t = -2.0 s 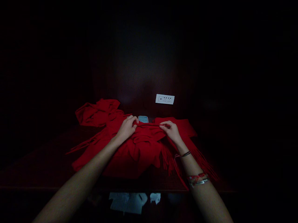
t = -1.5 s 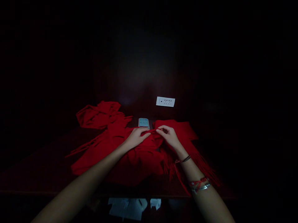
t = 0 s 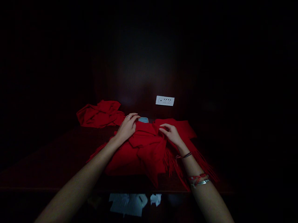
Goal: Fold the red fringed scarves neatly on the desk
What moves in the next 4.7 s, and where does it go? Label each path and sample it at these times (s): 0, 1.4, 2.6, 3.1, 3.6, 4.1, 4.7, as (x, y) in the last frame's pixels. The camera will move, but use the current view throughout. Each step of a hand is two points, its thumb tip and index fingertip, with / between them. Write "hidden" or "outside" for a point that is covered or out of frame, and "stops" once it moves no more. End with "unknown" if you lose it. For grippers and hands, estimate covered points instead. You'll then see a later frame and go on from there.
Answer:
red fringed scarf: (139, 152) (143, 143) (140, 158) stops
left hand: (136, 123)/(141, 118) (118, 101)/(120, 104) (143, 130)/(143, 131) (144, 128)/(146, 129) (140, 126)/(142, 123) (143, 128)/(143, 132) (147, 131)/(148, 130)
right hand: (160, 129)/(158, 128) (162, 109)/(167, 109) (147, 130)/(147, 130) (151, 131)/(149, 129) (155, 125)/(153, 127) (155, 132)/(156, 134) (155, 127)/(154, 125)

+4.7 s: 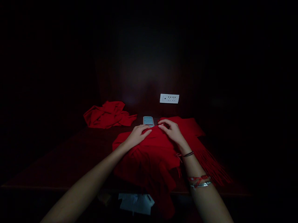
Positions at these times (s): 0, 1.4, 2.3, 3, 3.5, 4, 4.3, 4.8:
red fringed scarf: (148, 158) (147, 155) (147, 154) (139, 144) (146, 127) (149, 147) (146, 148) (146, 142)
left hand: (152, 130)/(153, 130) (141, 124)/(142, 125) (135, 116)/(136, 120) (111, 110)/(114, 111) (92, 76)/(92, 78) unknown
right hand: (160, 126)/(158, 124) (160, 131)/(161, 132) (163, 126)/(164, 124) (170, 122)/(172, 124) (199, 97)/(203, 98) (188, 112)/(187, 115) (174, 108)/(174, 110) (186, 125)/(189, 127)

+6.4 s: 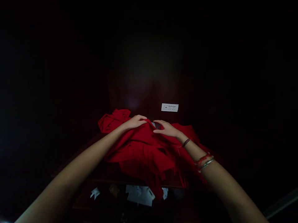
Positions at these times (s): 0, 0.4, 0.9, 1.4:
left hand: (147, 121)/(148, 125) (138, 122)/(135, 124) (127, 112)/(127, 116) (138, 111)/(135, 111)
right hand: (156, 130)/(154, 122) (165, 120)/(162, 121) (170, 115)/(170, 112) (166, 121)/(164, 121)

